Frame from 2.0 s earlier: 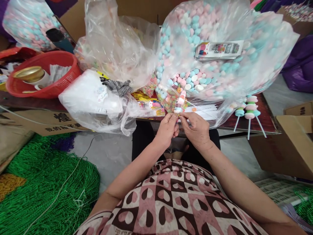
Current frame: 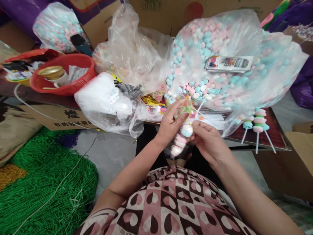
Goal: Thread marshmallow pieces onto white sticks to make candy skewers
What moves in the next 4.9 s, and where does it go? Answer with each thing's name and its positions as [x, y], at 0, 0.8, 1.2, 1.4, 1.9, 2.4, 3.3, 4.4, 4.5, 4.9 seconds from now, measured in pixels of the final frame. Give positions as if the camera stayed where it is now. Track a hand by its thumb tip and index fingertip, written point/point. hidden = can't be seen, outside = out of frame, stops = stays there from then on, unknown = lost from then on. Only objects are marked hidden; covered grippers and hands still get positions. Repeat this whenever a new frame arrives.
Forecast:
wrapped marshmallow skewer: [181, 140] [202, 120] [206, 126] [212, 129] [267, 205] hidden hidden hidden hidden hidden
clear printed candy wrapper: hidden hidden hidden hidden hidden [162, 108] [161, 110] [207, 130] [208, 131] [210, 133]
left hand: [186, 112]/[188, 103] [200, 126]/[200, 118] [197, 122]/[211, 122] [206, 128]/[222, 132] [203, 128]/[211, 125] [171, 116]/[174, 114] [163, 102]/[163, 106] [203, 128]/[194, 132] [203, 125]/[193, 134] [201, 129]/[197, 134]
right hand: [194, 121]/[197, 127] [210, 118]/[206, 119] [222, 131]/[215, 136] [225, 136]/[215, 139] [273, 201]/[269, 208] unknown

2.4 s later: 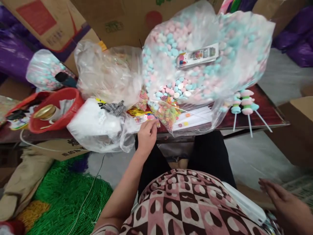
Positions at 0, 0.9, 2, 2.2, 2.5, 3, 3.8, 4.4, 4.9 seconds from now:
marshmallow skewer with green candy: [247, 102] [247, 102] [247, 102] [247, 102] [247, 102] [247, 102] [255, 101] [226, 127] [223, 132]
clear printed candy wrapper: [146, 119] [146, 121] [189, 131] [190, 133] [193, 134] [189, 123] [183, 119] [183, 123] [186, 125]
left hand: [157, 124]/[160, 121] [147, 112]/[148, 116] [186, 130]/[180, 135] [184, 127]/[180, 138] [185, 131]/[184, 136] [182, 126]/[182, 128] [178, 122]/[176, 122] [178, 126]/[177, 126] [181, 128]/[182, 127]

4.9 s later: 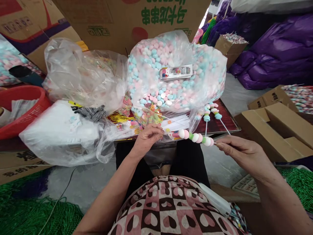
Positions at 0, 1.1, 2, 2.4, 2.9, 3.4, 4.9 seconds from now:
marshmallow skewer with green candy: [197, 138] [180, 136] [165, 127] [163, 134] [161, 133] [161, 136] [160, 135]
clear printed candy wrapper: [166, 133] [161, 122] [156, 114] [146, 119] [151, 122] [149, 124] [152, 124]
left hand: [162, 135]/[163, 135] [165, 121]/[152, 107] [174, 129]/[172, 120] [160, 115]/[161, 110] [153, 114]/[157, 111] [154, 115]/[158, 121] [159, 124]/[163, 126]
right hand: [216, 145]/[214, 146] [196, 146]/[192, 147] [179, 148]/[173, 147] [177, 150]/[171, 150] [177, 149]/[172, 149] [178, 151]/[176, 156] [175, 151]/[171, 151]

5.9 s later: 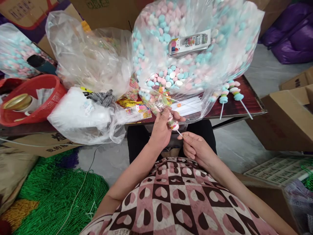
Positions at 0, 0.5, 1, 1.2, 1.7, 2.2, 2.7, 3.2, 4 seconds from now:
marshmallow skewer with green candy: [170, 121] [167, 122] [166, 119] [167, 120] [169, 120] [175, 125] [176, 126] [176, 127] [175, 119]
clear printed candy wrapper: [163, 110] [161, 116] [159, 111] [161, 110] [165, 111] [173, 116] [174, 118] [175, 118] [176, 113]
left hand: [169, 108]/[172, 110] [154, 100]/[160, 99] [165, 108]/[168, 107] [167, 110]/[172, 109] [169, 112]/[176, 114] [173, 117]/[185, 118] [176, 118]/[186, 120] [177, 119]/[186, 121] [180, 126]/[180, 120]
right hand: [183, 134]/[179, 138] [182, 135]/[178, 139] [179, 133]/[176, 136] [178, 132]/[176, 136] [182, 131]/[180, 134] [181, 127]/[179, 127] stops

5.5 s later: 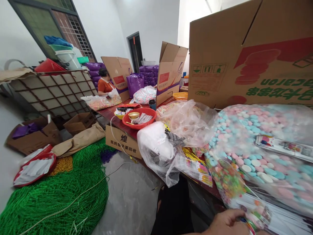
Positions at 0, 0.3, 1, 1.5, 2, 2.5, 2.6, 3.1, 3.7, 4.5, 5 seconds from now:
marshmallow skewer with green candy: [254, 217] [252, 215] [250, 205] [251, 209] [248, 205] [248, 206] [249, 206] [250, 209] [258, 216] [255, 212] [260, 215]
clear printed candy wrapper: [257, 213] [255, 210] [250, 199] [251, 203] [248, 200] [249, 202] [249, 201] [251, 205] [261, 211] [256, 207] [263, 210]
left hand: [255, 228]/[253, 219] [254, 225]/[248, 212] [251, 217]/[248, 210] [260, 225]/[252, 218] [258, 224]/[252, 222] [257, 231]/[249, 217] [258, 231]/[250, 216] [257, 228]/[248, 216] [254, 228]/[244, 216] [264, 231]/[255, 231] [261, 232]/[254, 222]

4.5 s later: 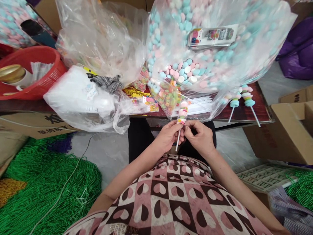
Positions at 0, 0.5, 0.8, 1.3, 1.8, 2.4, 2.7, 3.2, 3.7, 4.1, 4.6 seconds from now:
marshmallow skewer with green candy: [182, 114] [185, 114] [185, 114] [186, 114] [188, 115] [187, 116] [187, 116] [188, 116] [187, 116] stops
clear printed candy wrapper: [183, 111] [187, 110] [187, 110] [187, 110] [191, 111] [189, 112] [189, 111] [189, 112] [189, 111] [190, 112] [192, 113]
left hand: [186, 123]/[183, 126] [185, 125]/[183, 121] [185, 122]/[183, 121] [187, 123]/[183, 120] [186, 124]/[185, 121] stops
right hand: [187, 127]/[184, 127] [186, 125]/[184, 123] [186, 127]/[185, 123] [187, 126]/[187, 117] [187, 129]/[187, 117] [189, 125]/[190, 120] [189, 125]/[189, 121] [191, 123]/[188, 122] [190, 124]/[187, 123] [191, 124]/[188, 124] [191, 122]/[189, 121]

